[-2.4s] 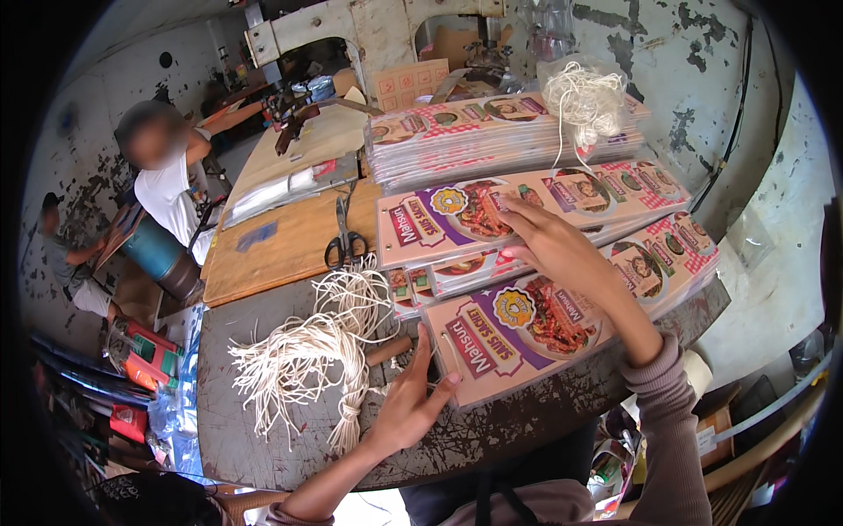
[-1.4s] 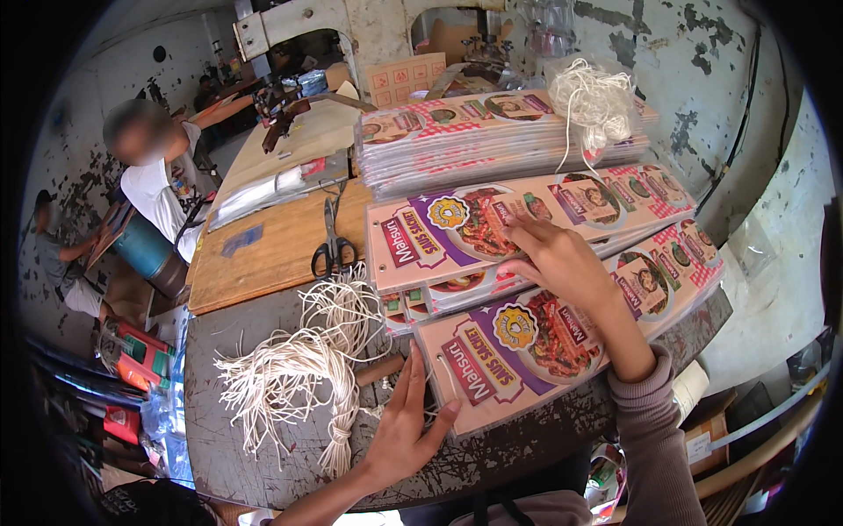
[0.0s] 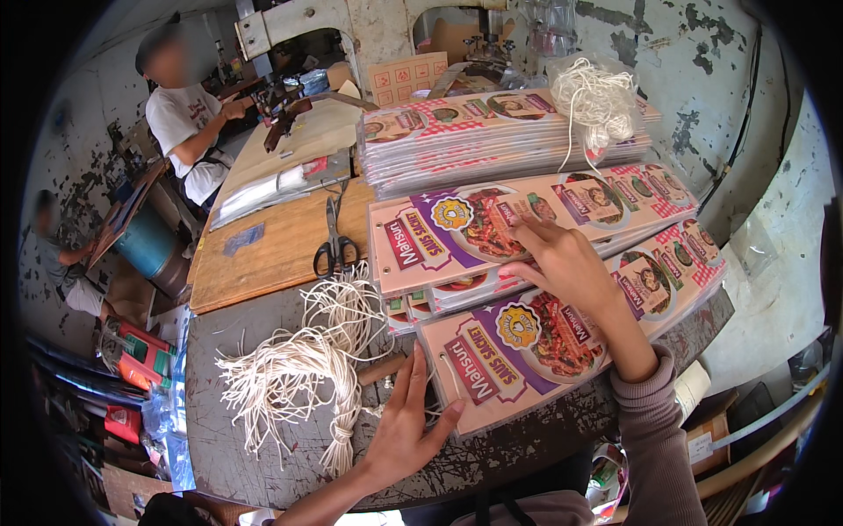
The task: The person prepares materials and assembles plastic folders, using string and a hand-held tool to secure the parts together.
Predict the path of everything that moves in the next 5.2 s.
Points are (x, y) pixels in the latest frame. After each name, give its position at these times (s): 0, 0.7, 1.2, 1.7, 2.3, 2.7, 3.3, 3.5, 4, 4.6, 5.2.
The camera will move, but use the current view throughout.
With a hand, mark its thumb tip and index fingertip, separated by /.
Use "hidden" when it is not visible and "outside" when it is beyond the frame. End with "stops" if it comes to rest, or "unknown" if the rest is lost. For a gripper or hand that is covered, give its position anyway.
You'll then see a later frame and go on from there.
pink Mahsuri printed display card: (543, 218) (544, 218) (543, 217) (543, 217) (542, 217) (541, 217) (579, 282) (594, 311) (590, 312) (583, 319) (580, 319)
left hand: (462, 407)/(412, 348) (461, 408)/(413, 348) (461, 407)/(413, 350) (462, 407)/(414, 349) (461, 408)/(409, 343) (450, 403)/(369, 329) (479, 439)/(422, 340) (475, 435)/(427, 335) (455, 453)/(409, 345) (357, 354)/(355, 338) (413, 443)/(430, 443)
right hand: (509, 272)/(523, 232) (509, 273)/(522, 230) (509, 269)/(521, 228) (511, 271)/(522, 229) (510, 270)/(524, 230) (519, 258)/(513, 230) (578, 338)/(551, 306) (587, 374)/(566, 347) (575, 387)/(567, 347) (522, 452)/(517, 431) (441, 516)/(432, 472)

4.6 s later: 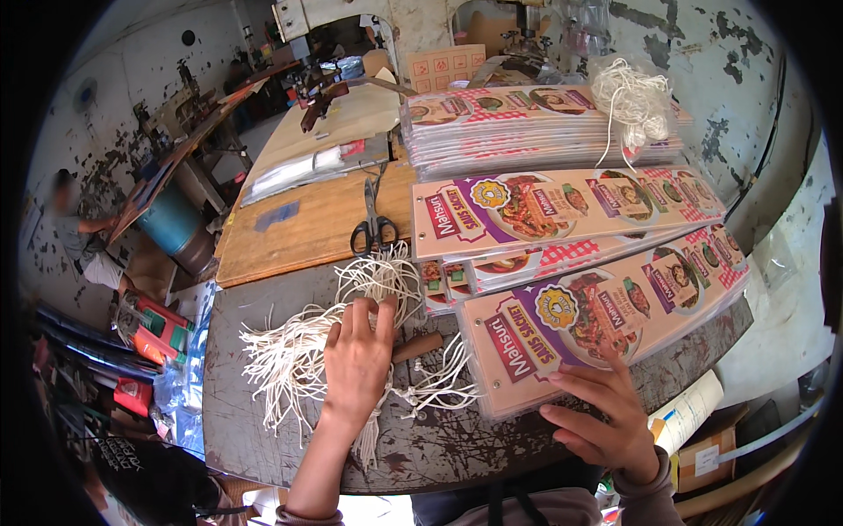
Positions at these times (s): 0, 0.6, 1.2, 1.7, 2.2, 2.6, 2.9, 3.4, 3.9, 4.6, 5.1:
pink Mahsuri printed display card: (616, 308) (614, 307) (614, 307) (614, 307) (614, 307) (608, 309) (602, 310) stops
single piece of white string: hidden (440, 399) (394, 369) (554, 349) (512, 371) (495, 389) (482, 389) (474, 392) (549, 370) (552, 352) (485, 388)
left hand: (389, 333)/(389, 316) (446, 422)/(463, 424) (356, 337)/(366, 305) (479, 412)/(505, 392) (459, 407)/(461, 399) (478, 387)/(469, 393) (466, 386)/(466, 393) (460, 393)/(468, 393) (414, 362)/(411, 359) (392, 356)/(388, 359) (368, 313)/(371, 322)
right hand: (551, 437)/(548, 415) (470, 499)/(465, 453) (793, 367)/(802, 329) (602, 368)/(575, 341) (534, 374)/(538, 363) (516, 390)/(521, 382) (505, 393)/(501, 384) (485, 399)/(501, 387) (652, 346)/(662, 350) (741, 220)/(738, 228) (517, 323)/(512, 315)

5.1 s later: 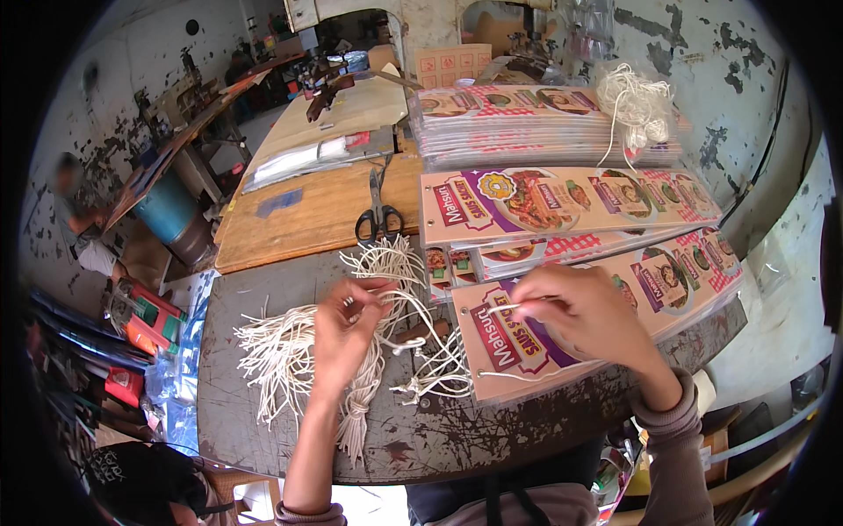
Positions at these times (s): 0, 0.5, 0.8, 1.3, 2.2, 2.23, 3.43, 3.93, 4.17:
single piece of white string: (494, 373) (490, 377) (492, 380) (469, 380) (430, 341) (431, 341) (468, 352) (454, 383) (451, 379)
left hand: (376, 297)/(379, 307) (418, 309)/(424, 310) (440, 320)/(441, 310) (439, 324)/(441, 324) (398, 341)/(432, 323) (398, 342)/(434, 323) (484, 347)/(478, 314) (434, 361)/(486, 390) (456, 387)/(445, 398)
right hand: (528, 309)/(523, 300) (491, 312)/(487, 291) (485, 312)/(479, 293) (444, 360)/(438, 313) (434, 353)/(433, 331) (434, 355)/(433, 332) (418, 473)/(399, 446) (472, 440)/(461, 444) (464, 379)/(473, 368)

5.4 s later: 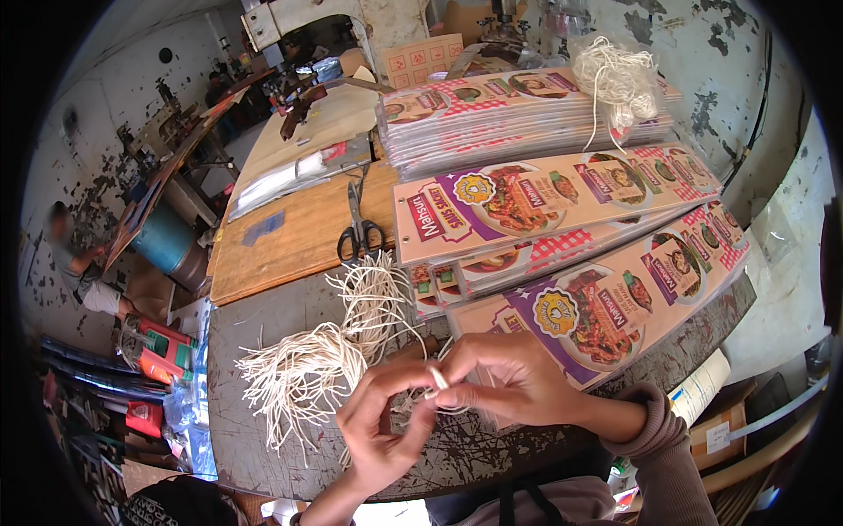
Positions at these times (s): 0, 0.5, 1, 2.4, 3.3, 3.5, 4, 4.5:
single piece of white string: (439, 381) (423, 376) (429, 388) (483, 358) stops
left hand: (431, 399)/(420, 375) (391, 378)/(382, 375) (433, 395)/(417, 386) (466, 416)/(426, 338) (470, 387)/(418, 331) (341, 256)/(311, 227) (321, 236)/(304, 221) (351, 235)/(345, 214)
right hand: (442, 405)/(442, 388) (446, 385)/(440, 357) (445, 397)/(429, 374) (628, 342)/(628, 291) (645, 322)/(663, 286) (658, 326)/(671, 285) (674, 323)/(679, 284) (672, 320)/(676, 287)

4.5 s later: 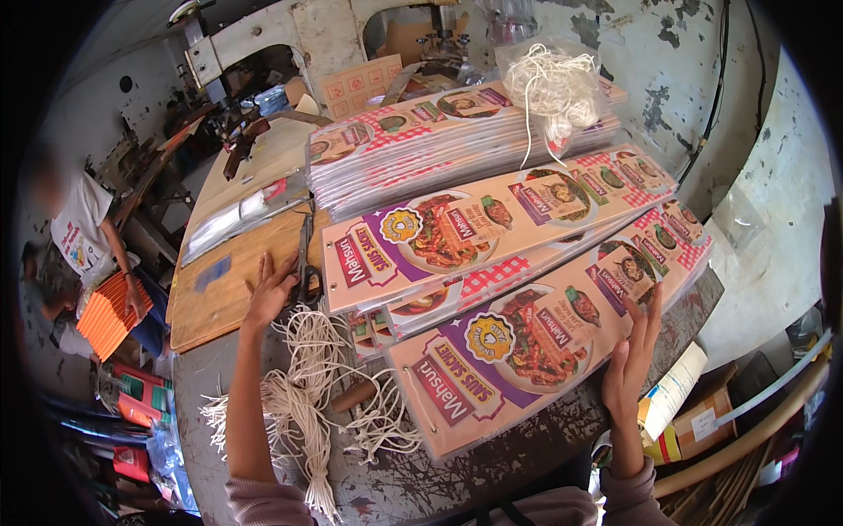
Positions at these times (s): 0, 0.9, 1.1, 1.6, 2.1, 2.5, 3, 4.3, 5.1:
black-handled scissors: (304, 267) (275, 314) (293, 366) (358, 422) (377, 431) stops
left hand: (296, 275)/(289, 254) (282, 304)/(260, 287) (315, 376)/(279, 340) (397, 469)/(354, 423) (401, 482)/(358, 435) outside outside (209, 366)/(212, 361) (129, 348)/(122, 316)

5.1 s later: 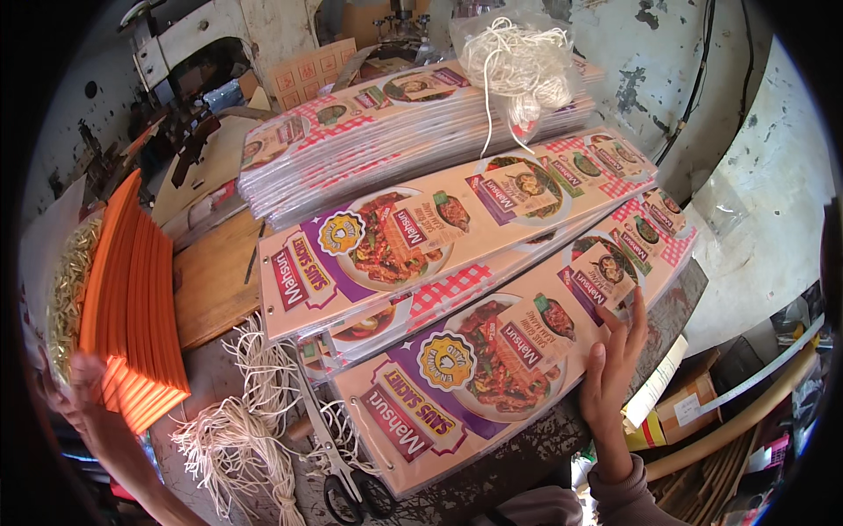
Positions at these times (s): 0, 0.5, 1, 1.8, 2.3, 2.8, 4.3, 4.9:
orange plastic folder: (108, 263) (108, 263) (108, 263) (97, 280) (70, 277) hidden (168, 439) (431, 389)
left hand: (90, 391)/(79, 358) (82, 337)/(68, 320) (85, 342)/(72, 323) (90, 343)/(80, 329) (49, 328)/(39, 320) unknown
right hand: (597, 342)/(601, 312) (593, 342)/(599, 311) (592, 341)/(599, 311) (590, 341)/(597, 311) (589, 342)/(596, 312) (512, 483)/(502, 445) (244, 492)/(224, 421) (516, 498)/(508, 447)

